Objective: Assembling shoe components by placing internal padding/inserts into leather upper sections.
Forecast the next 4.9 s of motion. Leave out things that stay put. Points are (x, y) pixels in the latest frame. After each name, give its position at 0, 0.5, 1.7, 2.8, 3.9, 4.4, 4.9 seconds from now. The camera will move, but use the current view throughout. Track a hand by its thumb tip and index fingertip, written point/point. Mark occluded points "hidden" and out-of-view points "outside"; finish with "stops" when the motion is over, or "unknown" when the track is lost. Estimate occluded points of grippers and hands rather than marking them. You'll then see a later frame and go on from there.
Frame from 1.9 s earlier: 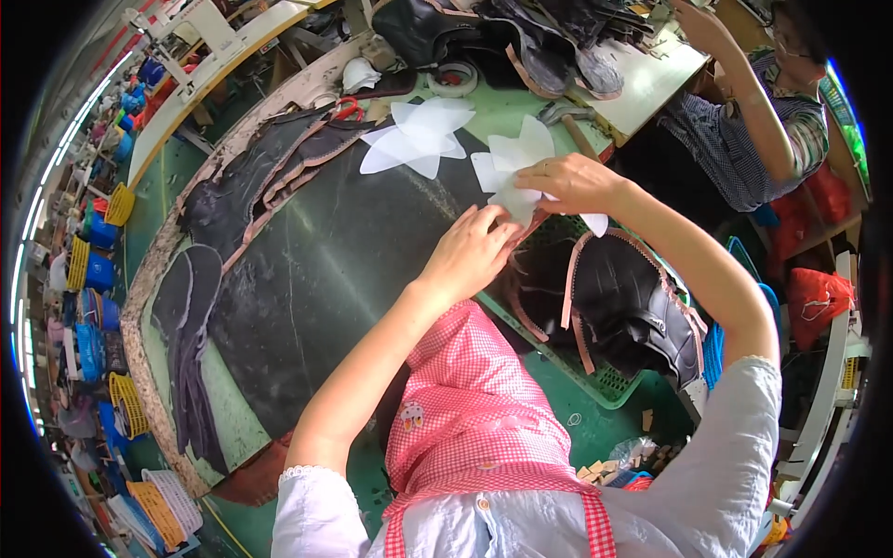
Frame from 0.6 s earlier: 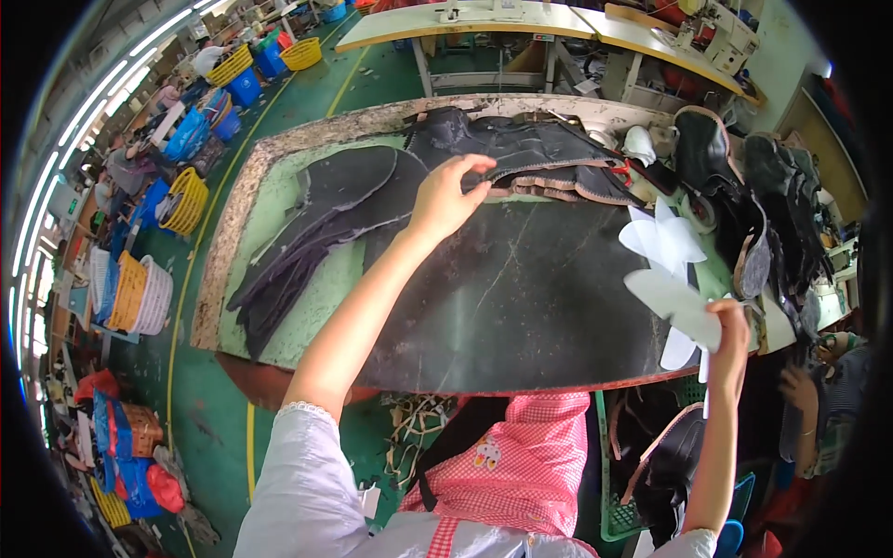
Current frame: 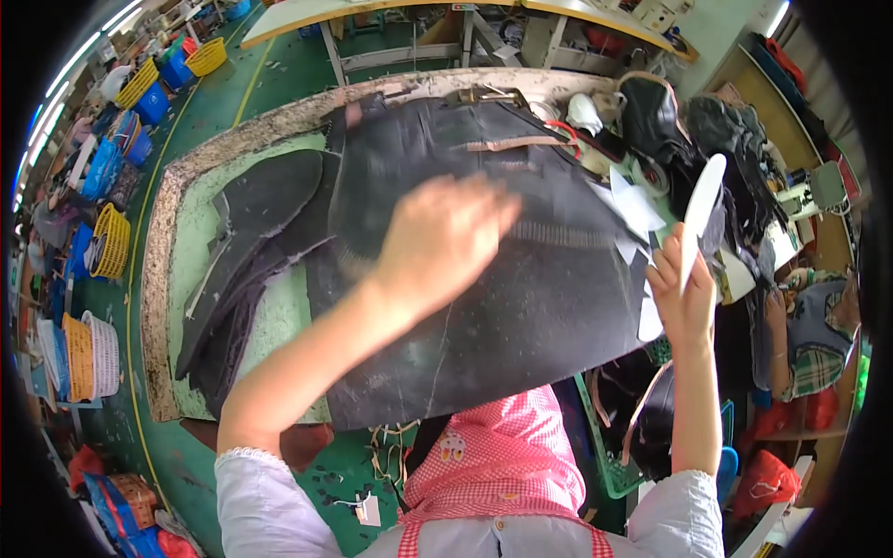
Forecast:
black leather shoe upper: (467, 188) (430, 284) (437, 300) (445, 310) (433, 304) (500, 299) (496, 300)
white notched heel insert: (700, 216) (601, 287) (544, 339) (540, 324) (571, 277) stops
white half-moon toe insert: (628, 212) (628, 212) (628, 212) (618, 221) (669, 228) (440, 351) (443, 363)
left hand: (478, 222)/(503, 202) (516, 297)/(536, 272) (502, 326)/(485, 337) (489, 358)/(522, 335) (395, 378)/(411, 349) (396, 333)/(397, 347) (405, 350)/(388, 349)
right hand: (681, 244)/(671, 232) (606, 294)/(601, 296) (570, 318)/(580, 327) (616, 242)/(613, 232) (678, 264)/(671, 262) (492, 350)/(498, 361) (493, 372)/(497, 345)

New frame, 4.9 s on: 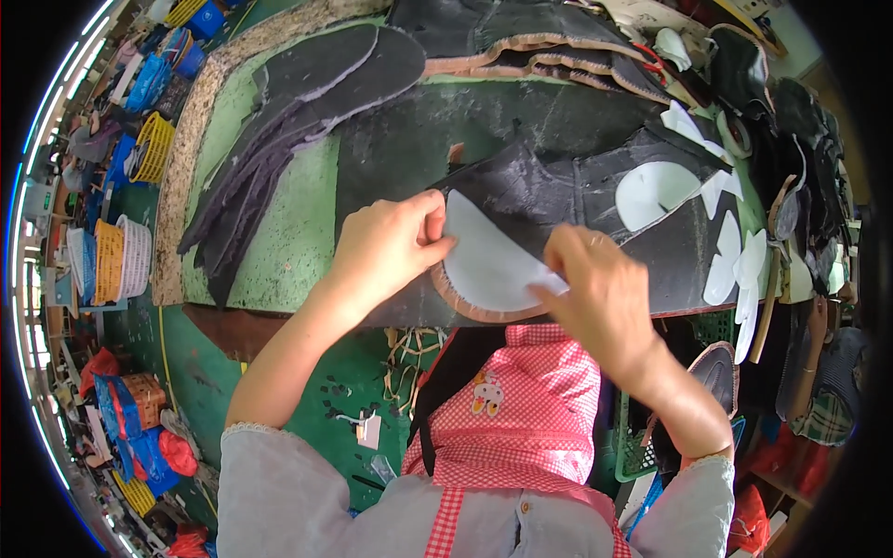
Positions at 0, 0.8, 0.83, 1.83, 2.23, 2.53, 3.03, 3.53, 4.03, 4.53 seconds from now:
black leather shoe upper: (565, 202) (675, 150) (685, 152) (608, 340) (575, 406) (521, 409) (465, 254) (564, 436) (591, 398) (577, 419)
dark fur shoe lining: (293, 119) hidden hidden (278, 75) (245, 18) (333, 83) (176, 19) (518, 218) (573, 238) (545, 231)
dark fur shoe lining: hidden hidden hidden (315, 110) (266, 107) (362, 132) (363, 143) stops
left hand: (446, 241)/(426, 234) (653, 218)/(654, 181) (654, 224)/(655, 179) (243, 100)/(238, 110) (201, 37)/(196, 25) (299, 103)/(302, 86) (152, 46)/(153, 43) (564, 287)/(577, 242) (569, 349)/(549, 343) (410, 213)/(393, 197)
right hand: (544, 290)/(556, 256) (731, 222)/(715, 182) (729, 221)/(721, 187) (652, 340)/(650, 313) (613, 385)/(611, 339) (554, 372)/(559, 346) (409, 180)/(411, 171) (614, 379)/(615, 335) (616, 341)/(632, 323) (620, 364)/(621, 351)

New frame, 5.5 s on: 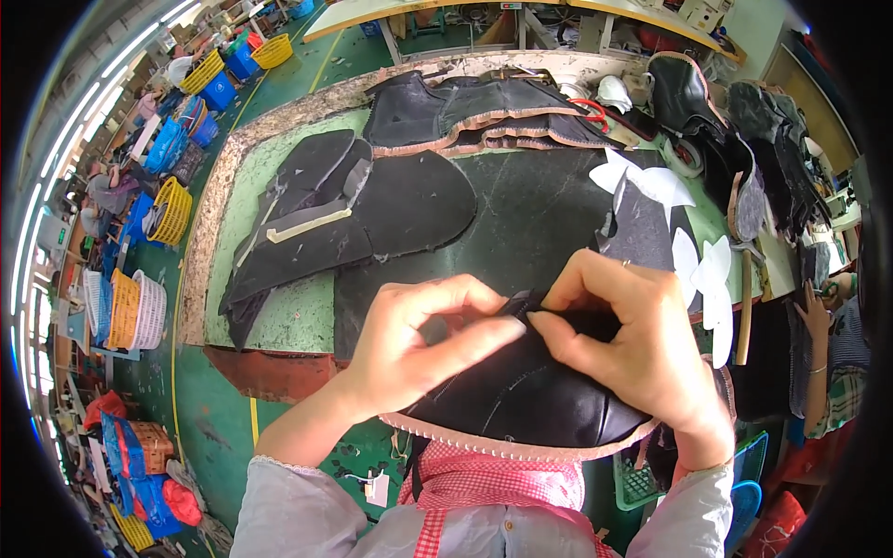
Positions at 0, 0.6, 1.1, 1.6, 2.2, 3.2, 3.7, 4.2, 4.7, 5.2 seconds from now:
black leather shoe upper: (523, 391) (544, 411) (536, 430) (567, 414) (495, 381) (544, 459) (573, 435) (580, 432) (519, 348) (527, 255)
dark fur shoe lining: (600, 258) (650, 291) (603, 320) (563, 321) (583, 303) (597, 346) (603, 337) (599, 335) (574, 276) (602, 203)
left hand: (498, 327)/(504, 321) (482, 343)/(458, 342) (496, 388)/(494, 357) (489, 406)/(525, 382) (544, 342)/(522, 322) (534, 400)/(499, 367) (532, 375)/(540, 347) (559, 361)/(536, 343) (476, 297)/(462, 273) (350, 203)/(452, 190)
right hand: (536, 332)/(568, 315) (597, 379)/(631, 356) (604, 412)/(624, 384) (588, 408)/(610, 382) (612, 358)/(628, 328) (630, 385)/(649, 350) (639, 342)/(665, 336) (623, 355)/(635, 333) (642, 309)/(640, 296) (594, 282)/(620, 271)

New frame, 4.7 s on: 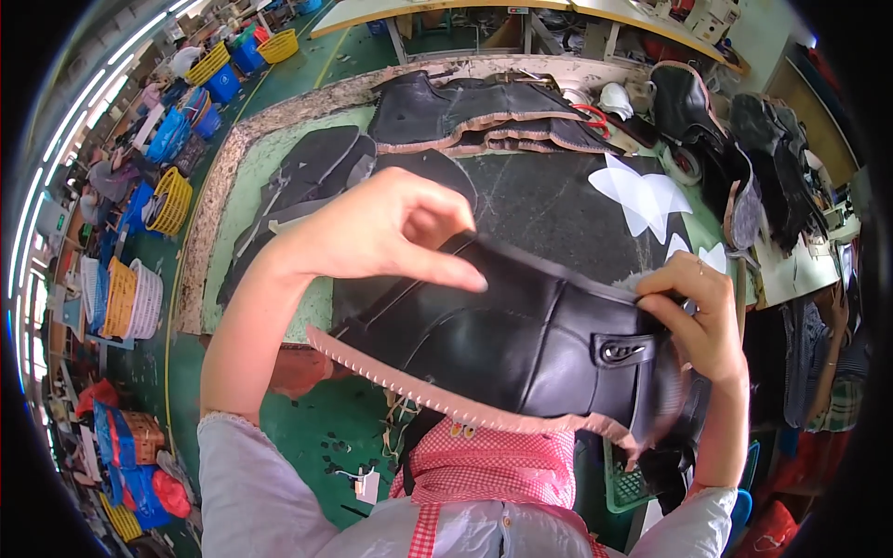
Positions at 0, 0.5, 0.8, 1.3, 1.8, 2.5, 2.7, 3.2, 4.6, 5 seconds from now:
black leather shoe upper: (516, 342) (526, 250) (515, 224) (516, 226) (519, 213) (496, 315) (484, 330) (487, 338) (499, 359) (475, 334)
white notched heel insert: hidden hidden hidden hidden hidden hidden (506, 239) (514, 260) (507, 262) (469, 243)
dark fur shoe lining: (572, 272) (601, 199) (375, 283) (371, 274) (370, 265) (526, 203) (558, 182) (580, 208) (570, 208) (525, 186)
left hand: (474, 290)/(460, 266) (351, 193)/(452, 184) (518, 217)/(500, 243) (458, 168)/(448, 240) (518, 254)/(509, 203) (506, 328)/(496, 282) (501, 316)/(497, 252) (515, 315)/(528, 194) (454, 328)/(510, 323) (492, 311)/(453, 158)
right hand: (639, 307)/(637, 294) (592, 278)/(618, 268) (578, 263)/(613, 262) (567, 265)/(561, 248) (589, 211)/(561, 199) (566, 260)/(560, 207) (565, 273)/(572, 257) (542, 379)/(558, 361) (548, 303)/(554, 291) (554, 359)/(558, 270)

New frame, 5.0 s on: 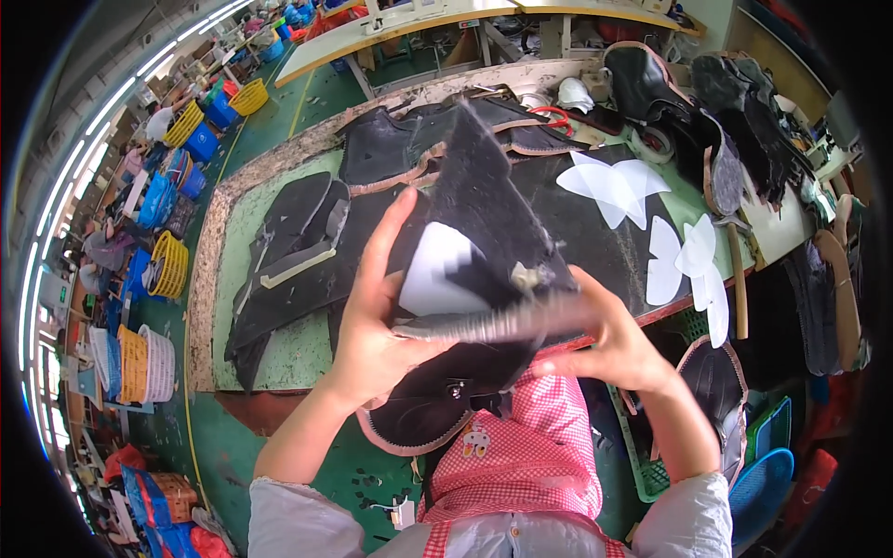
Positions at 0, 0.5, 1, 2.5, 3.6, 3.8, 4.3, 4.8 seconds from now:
black leather shoe upper: (460, 356) (493, 312) (502, 331) (437, 294) (455, 307) (461, 293) (461, 299) (501, 277)
dark fur shoe lining: (481, 209) (463, 182) (448, 213) (406, 210) (482, 259) (487, 265) (482, 267) (463, 276)
left hand: (471, 332)/(409, 197) (490, 350)/(483, 303) (467, 403)/(462, 335) (348, 256)/(296, 218) (448, 325)/(455, 323) (446, 331)/(450, 323) (472, 353)/(516, 315) (484, 329)/(506, 302)
right hand: (540, 368)/(534, 281) (515, 328)/(499, 294) (537, 277)/(503, 288) (559, 276)/(560, 249) (606, 274)/(593, 268) (567, 256)/(574, 266) (560, 300)/(564, 274) (554, 318)/(547, 299)

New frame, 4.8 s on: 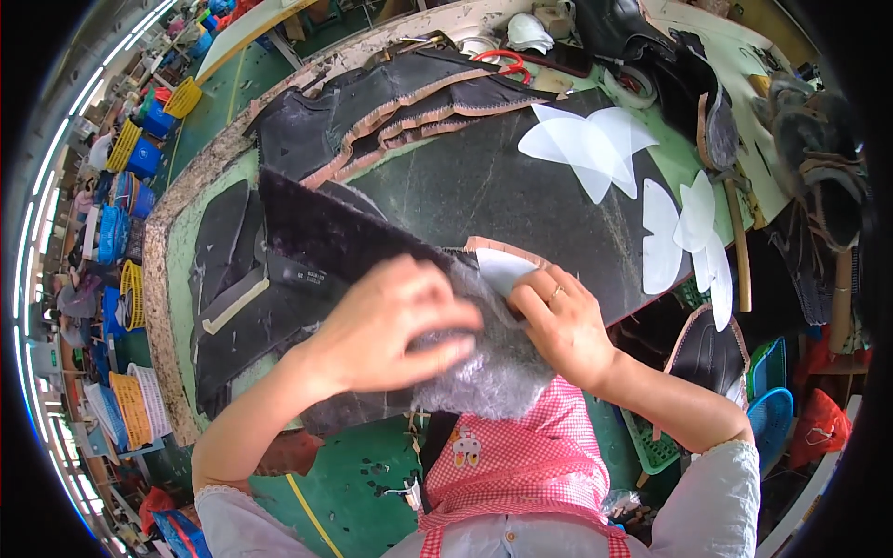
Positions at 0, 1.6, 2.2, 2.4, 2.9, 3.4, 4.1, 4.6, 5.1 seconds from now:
black leather shoe upper: (460, 279) (523, 352) (573, 293) (634, 269) (729, 369) (701, 365) stops
dark fur shoe lining: (412, 293) (472, 276) (482, 71) hidden hidden hidden hidden hidden hidden
stack of fur-lined uppers: (816, 153) (816, 153) (816, 153) (816, 153) (816, 153) (816, 153) (572, 40) (589, 61) (596, 53)
fanned bunch of white inserts: (589, 146) (589, 146) (589, 146) (589, 146) (589, 146) (589, 146) (589, 146) (608, 174) (557, 211)
left hand: (448, 356)/(469, 319) (439, 403)/(442, 361) (509, 287)/(510, 245) (607, 202)/(603, 160) (693, 327)/(692, 316) (680, 279)/(699, 250) (589, 74)/(616, 15) (476, 148)/(544, 88) (595, 67)/(607, 18)
right hand: (531, 320)/(521, 304) (620, 316)/(601, 278) (662, 452)/(611, 376) (669, 370)/(660, 320) (755, 380)/(751, 379) (733, 279)/(737, 265) (620, 137)/(610, 113) (624, 97)/(606, 81) (622, 187)/(620, 162)

